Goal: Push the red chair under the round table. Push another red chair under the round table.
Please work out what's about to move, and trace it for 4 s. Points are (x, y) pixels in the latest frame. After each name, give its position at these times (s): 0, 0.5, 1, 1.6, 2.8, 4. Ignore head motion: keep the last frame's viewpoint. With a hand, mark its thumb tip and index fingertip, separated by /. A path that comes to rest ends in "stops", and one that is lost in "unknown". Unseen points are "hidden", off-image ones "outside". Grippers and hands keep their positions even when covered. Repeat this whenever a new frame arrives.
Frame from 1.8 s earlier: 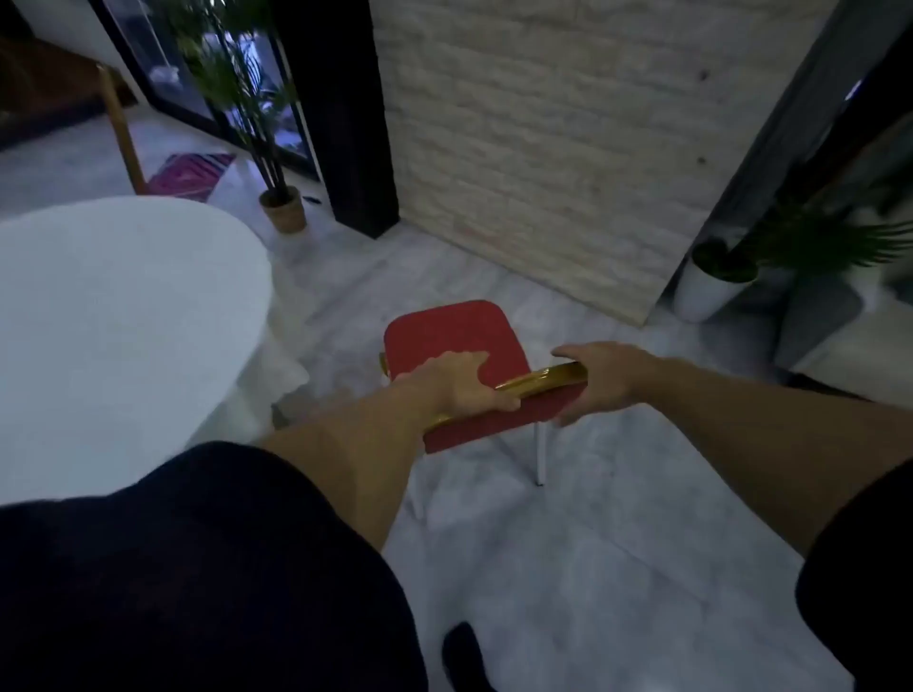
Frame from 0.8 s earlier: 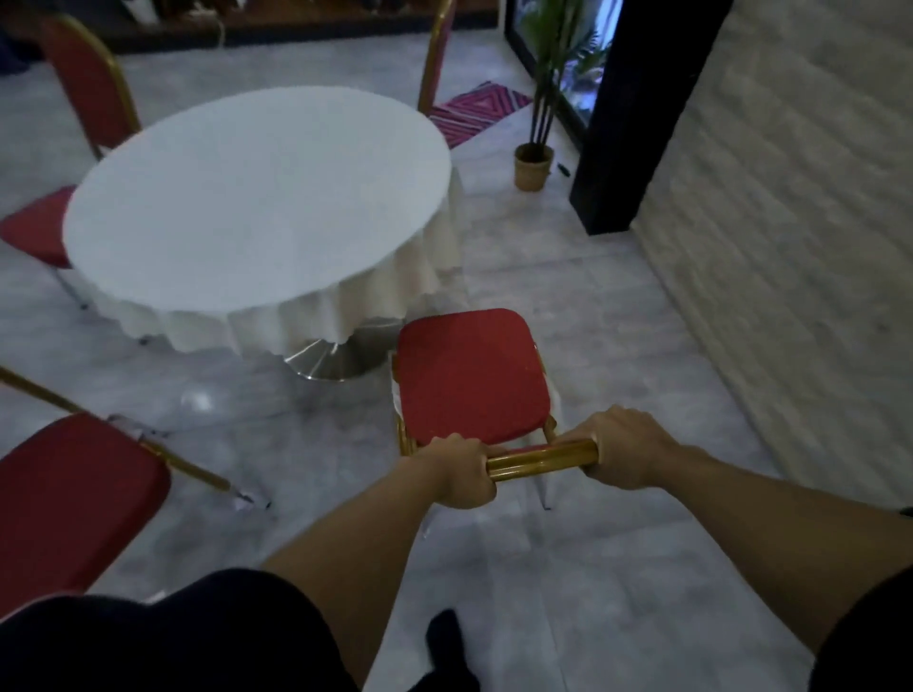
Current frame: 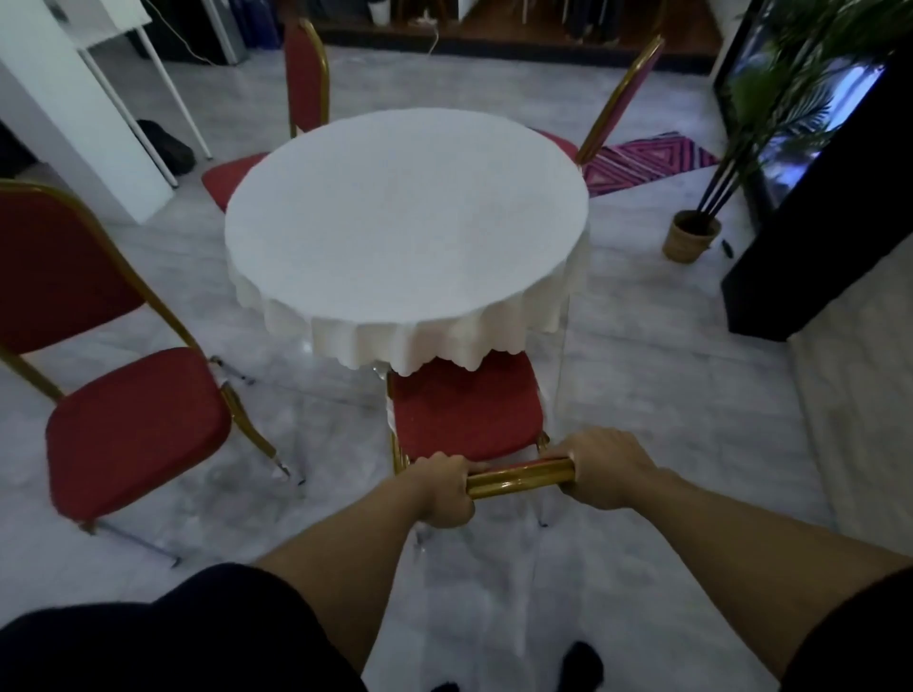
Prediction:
red chair with gold frame: (468, 428) (479, 397) (604, 166) stops
red chair with gold frame: (599, 126) (599, 126) (599, 126) (599, 126) (599, 126) (611, 65)
left hand: (463, 503)/(491, 469) (466, 424)/(501, 403) (560, 345)/(518, 343) (711, 127)/(673, 132) outside/(698, 22) (663, 46)/(628, 53)
right hand: (564, 478)/(553, 483) (560, 396)/(539, 401) (575, 313)/(572, 315) (748, 123)/(738, 137) outside/(746, 1) (675, 36)/(657, 28)

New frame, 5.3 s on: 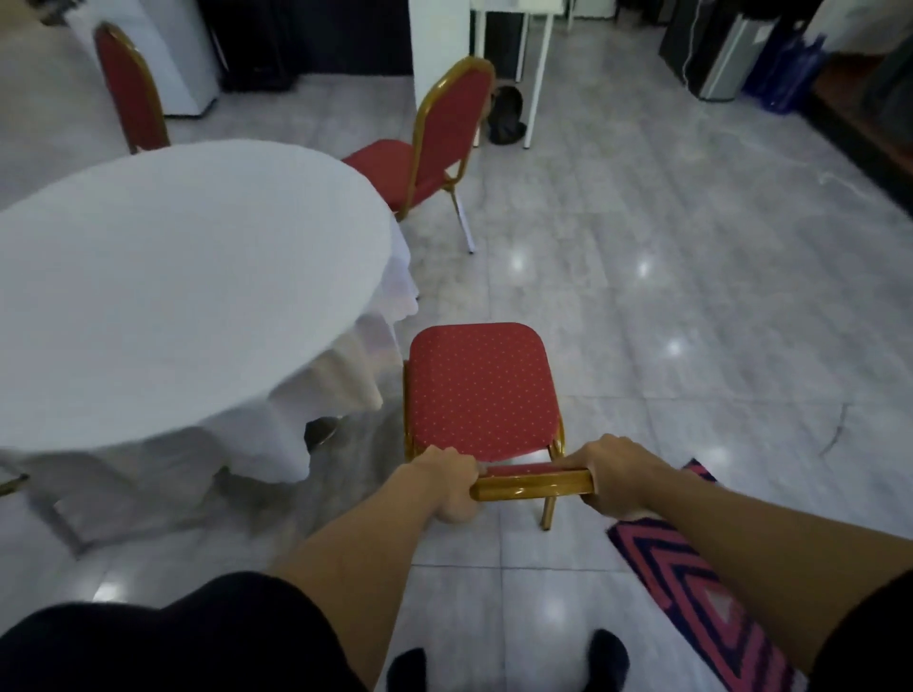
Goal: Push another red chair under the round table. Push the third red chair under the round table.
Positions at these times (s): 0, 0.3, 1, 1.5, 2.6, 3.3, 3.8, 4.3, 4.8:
red chair with gold frame: (485, 411) (459, 402) (420, 463) (390, 439) (404, 406) stops
red chair with gold frame: (425, 154) (425, 154) (425, 154) (425, 154) (425, 154) (425, 154) (425, 154) (426, 121) (412, 138)
left hand: (469, 502)/(473, 486) (498, 492)/(493, 477) (539, 550)/(519, 513) (433, 484)/(426, 451) (453, 270)/(408, 289) (542, 115)/(501, 119) (519, 55)/(490, 49) (476, 54)/(446, 44) (456, 86)/(442, 89)
right hand: (588, 484)/(543, 474) (591, 429)/(552, 438) (575, 438)/(561, 449) (491, 389)/(468, 414) (466, 276)/(448, 262) (559, 92)/(549, 97) (547, 34)/(544, 35) (509, 37)/(493, 30) (477, 74)/(463, 72)

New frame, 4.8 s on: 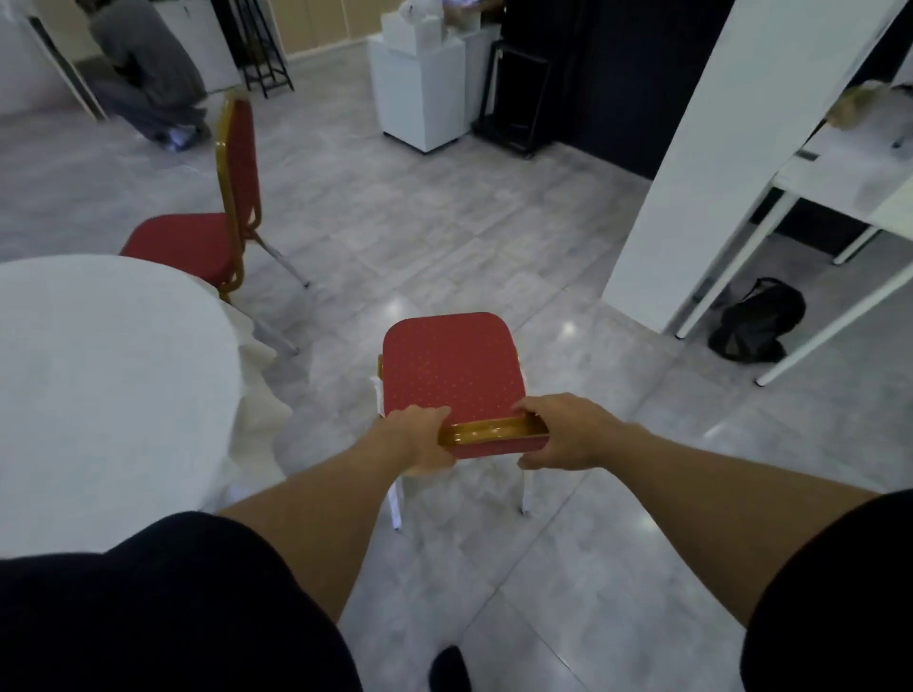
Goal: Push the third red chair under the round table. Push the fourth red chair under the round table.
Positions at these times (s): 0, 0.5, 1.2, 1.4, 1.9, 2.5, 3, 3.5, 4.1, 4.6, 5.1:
red chair with gold frame: (454, 392) (455, 397) (427, 400) (419, 403) (423, 421) (362, 419) (321, 417) (269, 216) stops
red chair with gold frame: (211, 221) (211, 221) (211, 221) (211, 221) (211, 221) (211, 221) (211, 221) (211, 221) (211, 221) (211, 221) (204, 174)
left hand: (454, 458)/(448, 427) (428, 470)/(438, 448) (507, 446)/(502, 433) (514, 442)/(506, 432) (563, 403)/(545, 399) (472, 374)/(454, 380) (393, 361)/(386, 360) (391, 254)/(343, 306) (303, 117)/(269, 153) (261, 78)/(247, 97) (251, 73)/(226, 88)
right hand: (516, 463)/(512, 422) (511, 435)/(500, 439) (556, 374)/(535, 387) (549, 372)/(534, 384) (552, 327)/(558, 339) (449, 303)/(478, 310) (375, 295)/(376, 308) (381, 248)/(337, 270) (301, 116)/(285, 132) (264, 63)/(253, 65) (253, 54)/(234, 53)

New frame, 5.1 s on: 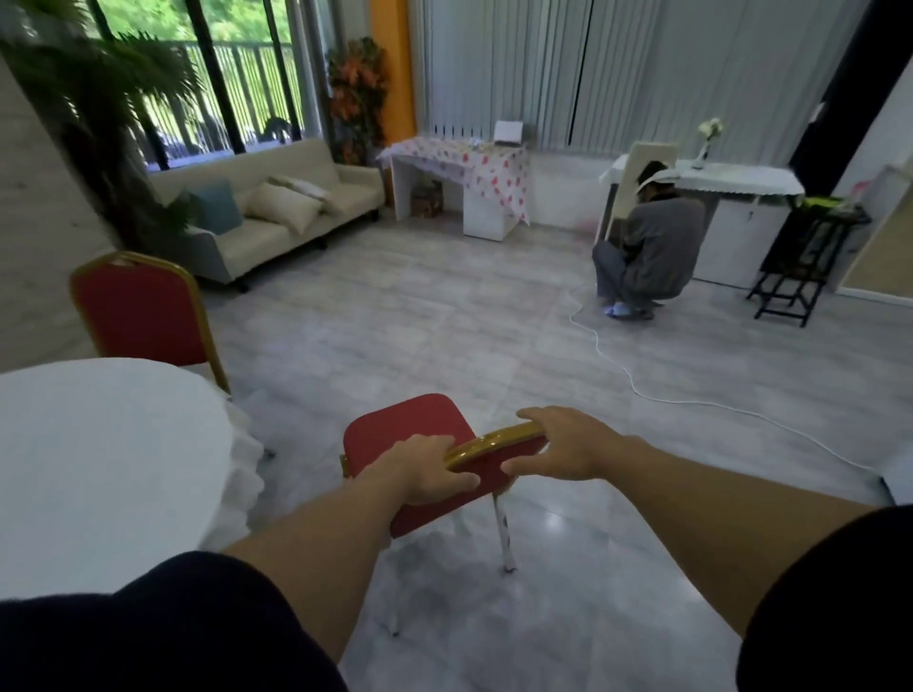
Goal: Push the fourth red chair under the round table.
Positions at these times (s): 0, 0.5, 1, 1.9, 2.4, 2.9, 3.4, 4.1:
red chair with gold frame: (428, 449) (420, 449) (424, 468) (397, 480) (370, 502) (365, 521) (317, 530) (300, 535)
left hand: (480, 474)/(452, 447) (487, 454)/(451, 432) (447, 477)/(454, 462) (491, 453)/(484, 450) (496, 434)/(477, 443) (500, 413)/(485, 424) (431, 407)/(416, 403) (392, 410)/(380, 414)
right hand: (497, 465)/(516, 414) (503, 460)/(493, 409) (501, 453)/(480, 452) (514, 408)/(490, 425) (493, 387)/(482, 410) (477, 370)/(474, 395) (412, 370)/(408, 394) (378, 373)/(377, 384)

